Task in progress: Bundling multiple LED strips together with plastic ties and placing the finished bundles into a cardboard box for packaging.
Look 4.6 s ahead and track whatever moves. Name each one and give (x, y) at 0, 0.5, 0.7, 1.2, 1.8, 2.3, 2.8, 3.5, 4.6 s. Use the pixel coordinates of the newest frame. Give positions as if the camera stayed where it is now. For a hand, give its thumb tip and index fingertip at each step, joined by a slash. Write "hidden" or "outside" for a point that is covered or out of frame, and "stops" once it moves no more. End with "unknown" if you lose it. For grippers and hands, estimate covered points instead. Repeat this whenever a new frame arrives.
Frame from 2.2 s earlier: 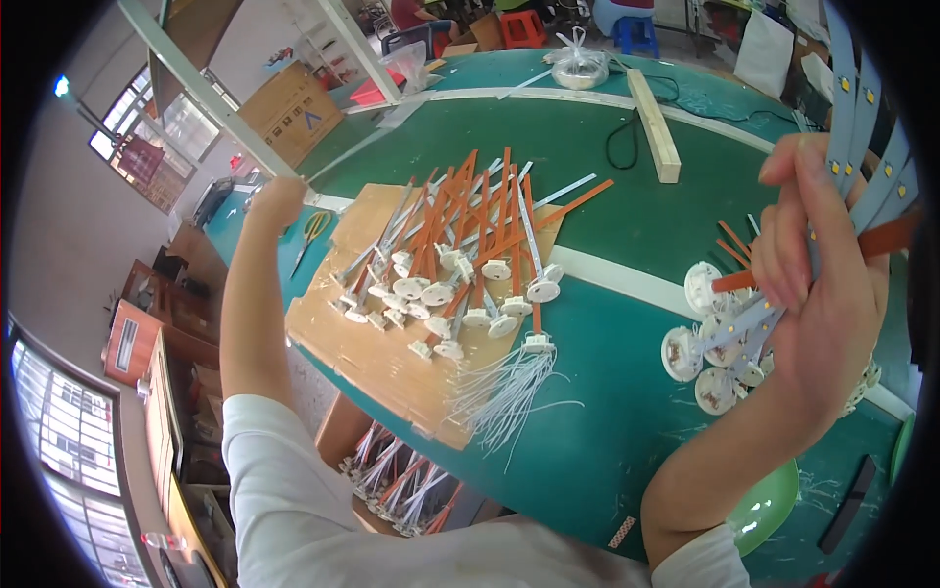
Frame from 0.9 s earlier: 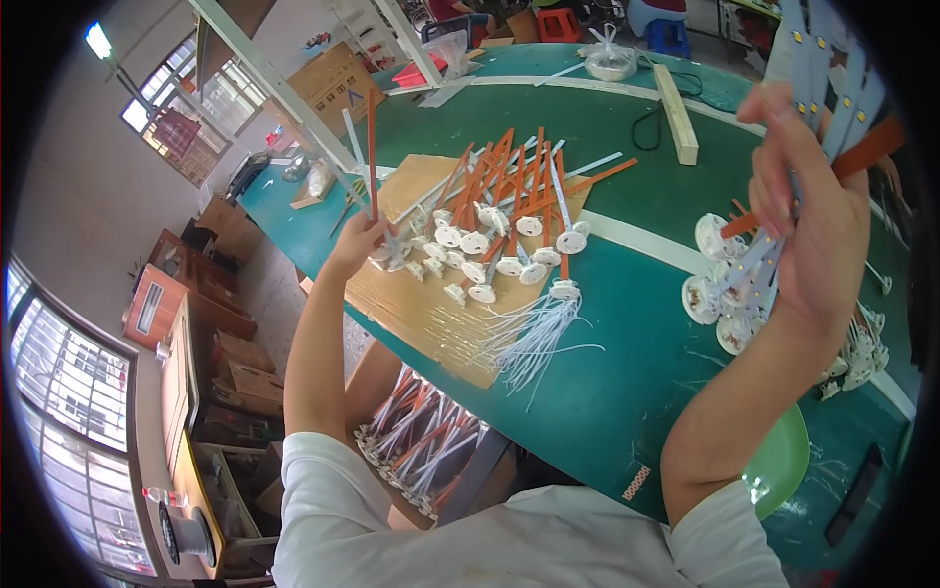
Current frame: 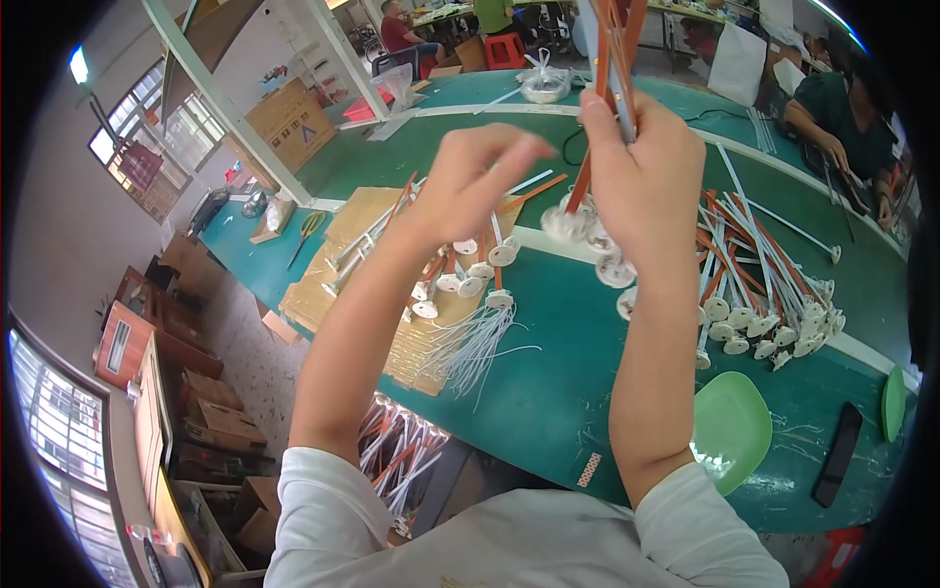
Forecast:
bundle of orange and white LED strips: (615, 135) (649, 132) (647, 131) (641, 127) (569, 214) (601, 284) (631, 328) (636, 340) (579, 390)
left hand: (544, 159)/(533, 167) (485, 245)/(464, 230) (486, 236)/(464, 227) (489, 222)/(489, 218) (527, 215)/(526, 199) (633, 270)/(613, 266) (701, 269)/(684, 245) (730, 212)/(714, 207) (683, 279)/(711, 161)
right hand: (580, 98)/(593, 122) (624, 94)/(623, 127) (622, 102)/(623, 131) (615, 97)/(615, 127) (546, 223)/(556, 227) (581, 337)/(582, 269) (652, 314)/(720, 173) (541, 265)/(594, 168) (523, 370)/(538, 360)

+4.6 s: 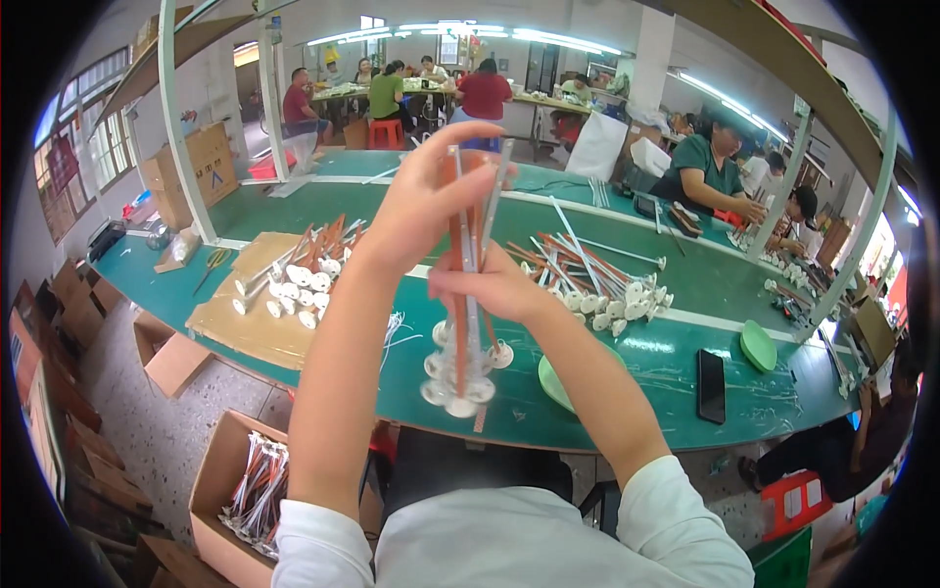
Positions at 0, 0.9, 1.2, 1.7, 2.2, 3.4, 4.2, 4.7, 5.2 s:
bundle of orange and white LED strips: (466, 272) (490, 264) (482, 276) (311, 347) (289, 374) (448, 407) (455, 415) (442, 411) (455, 417)
white plastic tie: hidden hidden hidden hidden (397, 325) hidden (461, 434) (452, 428) (459, 441)
left hand: (496, 166)/(511, 153) (488, 247)/(508, 264) (466, 259)/(496, 285) (309, 356)/(345, 370) (278, 382)/(309, 368) (457, 430)/(462, 402) (447, 421)/(474, 415) (444, 414)/(457, 401) (444, 428)/(477, 428)
right hand: (428, 289)/(435, 290) (471, 207)/(480, 242) (463, 225)/(468, 247) (417, 297)/(411, 291) (420, 333)/(419, 330) (467, 453)/(435, 433) (472, 424)/(463, 425) (459, 437)/(462, 421) (469, 448)/(472, 444)

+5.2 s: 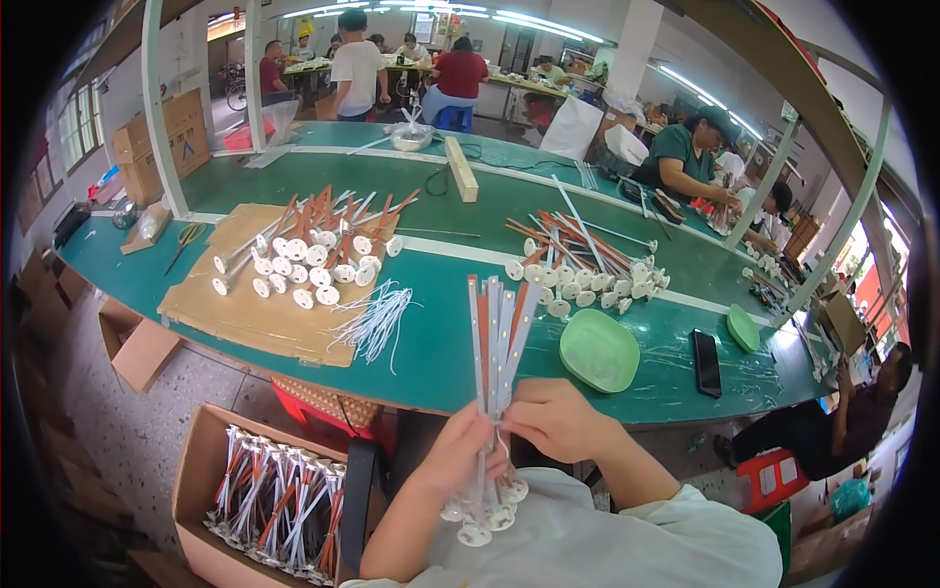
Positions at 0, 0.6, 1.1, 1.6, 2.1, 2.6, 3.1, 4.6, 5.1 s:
bundle of orange and white LED strips: (492, 401) (493, 394) (484, 394) (478, 390) (482, 394) (487, 395) (485, 398) (483, 426) (261, 476)
white plastic tie: (498, 426) (500, 412) (492, 409) (490, 407) (492, 411) (494, 410) (495, 412) (492, 445) hidden
left hand: (486, 414)/(513, 410) (496, 401)/(513, 407) (490, 399)/(506, 402) (480, 388)/(496, 404) (484, 392)/(499, 405) (487, 397)/(501, 411) (487, 400)/(502, 399) (472, 433)/(529, 432) (179, 427)/(201, 417)
right hand: (509, 433)/(513, 428) (519, 422)/(519, 414) (495, 421)/(503, 419) (501, 409)/(498, 399) (501, 414)/(497, 405) (514, 420)/(506, 412) (514, 414)/(508, 401) (485, 424)/(500, 398) (398, 373)/(398, 367)

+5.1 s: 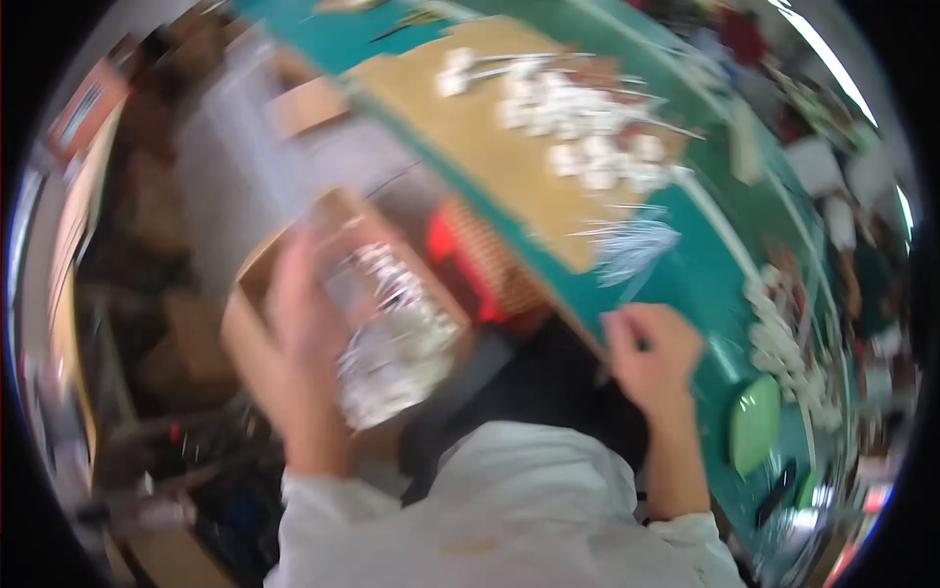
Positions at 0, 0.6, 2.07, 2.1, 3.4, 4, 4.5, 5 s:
bundle of orange and white LED strips: (374, 338) (322, 294) (295, 289) (297, 288) (297, 294) (297, 290) hidden hidden
left hand: (293, 234)/(330, 229) (300, 268)/(321, 282) (277, 332)/(275, 312) (277, 335)/(276, 315) (287, 307)/(283, 294) (281, 309)/(262, 300) (306, 176)/(315, 169) (474, 90)/(459, 102)
right hand: (615, 317)/(624, 314) (562, 327)/(583, 318) (593, 343)/(613, 291) (589, 342)/(610, 290) (609, 353)/(640, 297) (595, 338)/(632, 287) (575, 340)/(599, 288) (599, 85)/(628, 102)

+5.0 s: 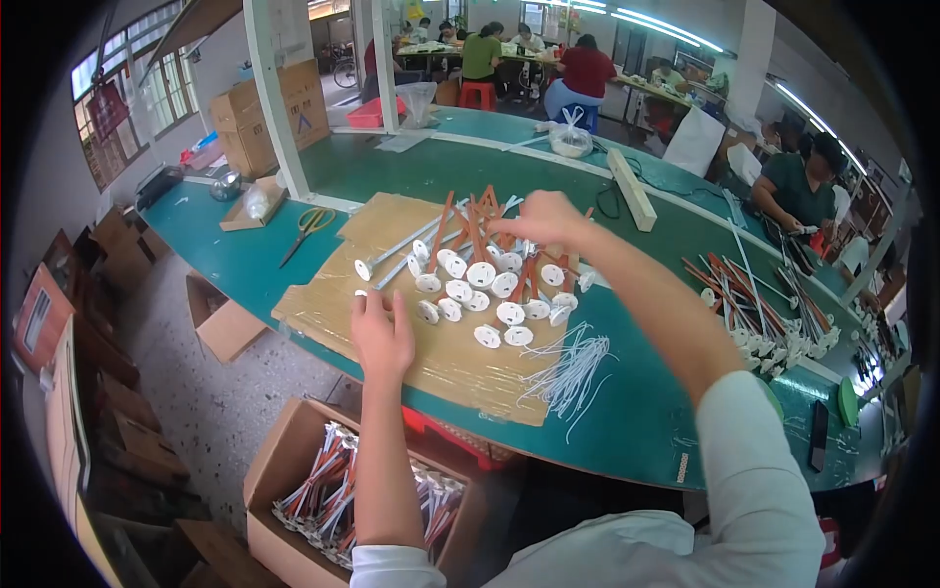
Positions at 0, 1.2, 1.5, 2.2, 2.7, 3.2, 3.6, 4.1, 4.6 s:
bundle of orange and white LED strips: (517, 243) (530, 205) (651, 208) (724, 226) (812, 264) (816, 261) (807, 262) (737, 233) (721, 233)
left hand: (396, 295)/(388, 309) (385, 299)/(377, 314) (376, 299)/(370, 313) (611, 231)/(612, 230) (566, 286)/(565, 241) (543, 258)/(523, 245) (522, 232)/(517, 218) (481, 207)/(471, 184) (485, 160)/(496, 191)
right hand: (497, 234)/(527, 231) (513, 189)/(508, 194) (641, 181)/(630, 185) (717, 194)/(715, 227) (830, 228)/(821, 247) (828, 225)/(819, 243) (818, 213)/(812, 232) (732, 198)/(724, 216) (705, 209)/(703, 225)

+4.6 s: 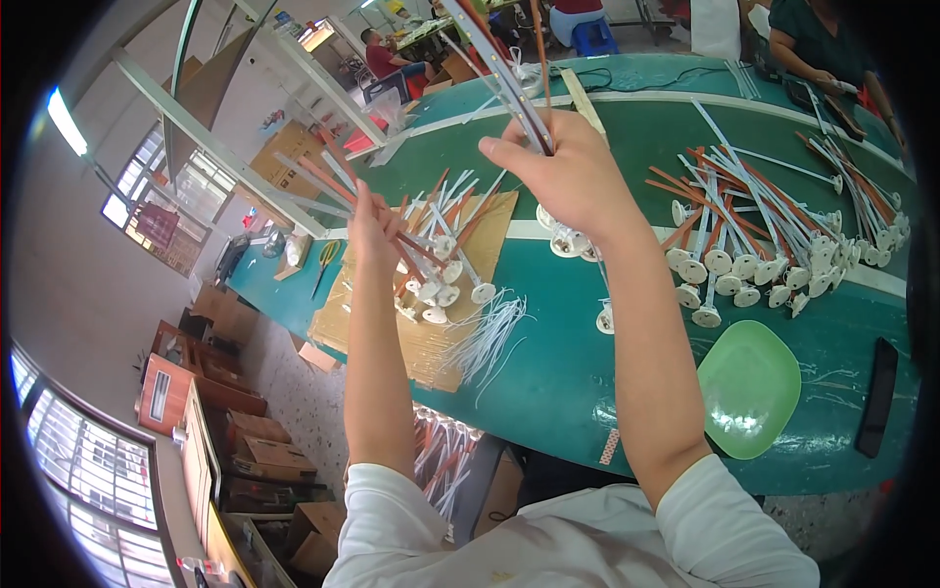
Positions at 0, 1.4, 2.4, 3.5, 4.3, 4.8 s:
bundle of orange and white LED strips: (551, 154) (589, 291) (604, 262) (609, 283) (593, 310) (438, 428)
left hand: (363, 185)/(379, 205) (633, 226)/(615, 236) (649, 182)/(640, 206) (633, 351)/(633, 269) (586, 318)/(618, 333) (421, 432)/(463, 440)
right hand: (485, 149)/(516, 159) (479, 158)/(512, 59) unknown

